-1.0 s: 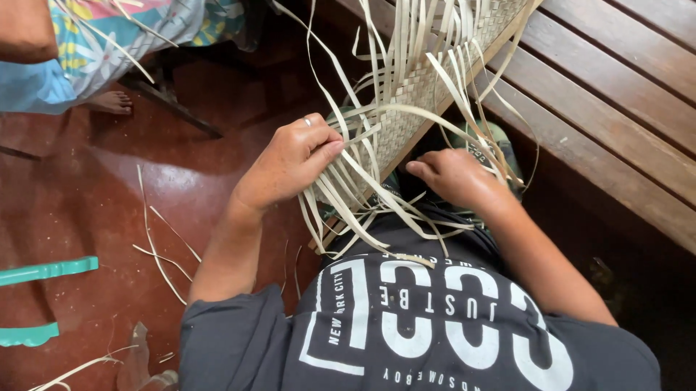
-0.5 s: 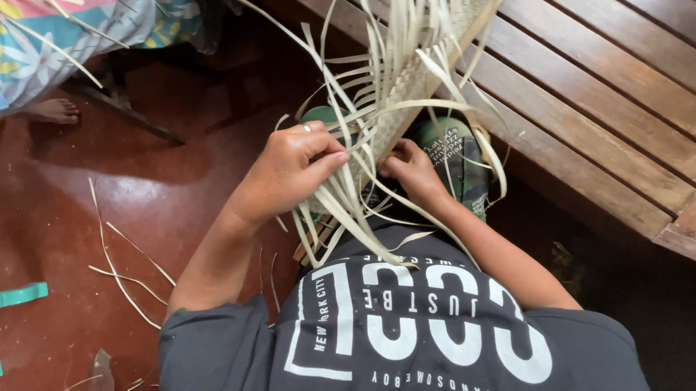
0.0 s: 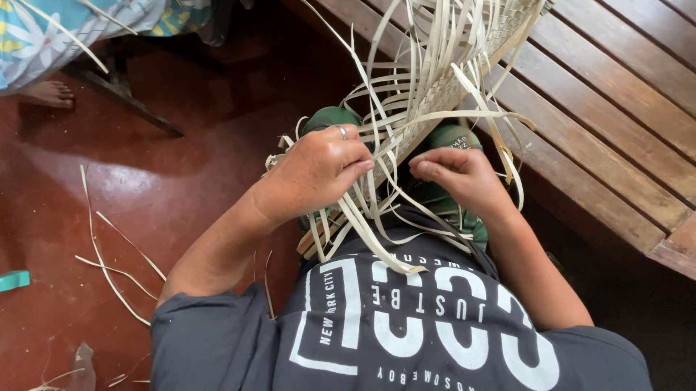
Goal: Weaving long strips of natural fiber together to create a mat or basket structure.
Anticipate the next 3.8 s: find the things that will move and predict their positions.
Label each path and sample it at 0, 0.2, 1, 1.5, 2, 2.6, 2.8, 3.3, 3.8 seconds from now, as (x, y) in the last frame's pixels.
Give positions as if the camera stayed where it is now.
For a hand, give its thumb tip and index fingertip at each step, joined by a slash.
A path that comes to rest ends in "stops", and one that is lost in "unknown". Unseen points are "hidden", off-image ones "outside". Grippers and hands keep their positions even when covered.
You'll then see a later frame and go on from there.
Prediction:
left hand: (369, 163)/(360, 169) (377, 167)/(365, 173) (381, 173)/(367, 189) (364, 150)/(367, 158) (386, 170)/(386, 169) (378, 160)/(385, 164) (383, 166)/(387, 165) (383, 163)/(380, 170) (384, 159)/(385, 163)
right hand: (416, 167)/(409, 160) (401, 164)/(383, 169) (409, 151)/(418, 152) (413, 215)/(417, 210) (401, 200)/(402, 194) (404, 175)/(402, 157) (391, 153)/(394, 144) (412, 201)/(409, 202) (397, 154)/(399, 164)

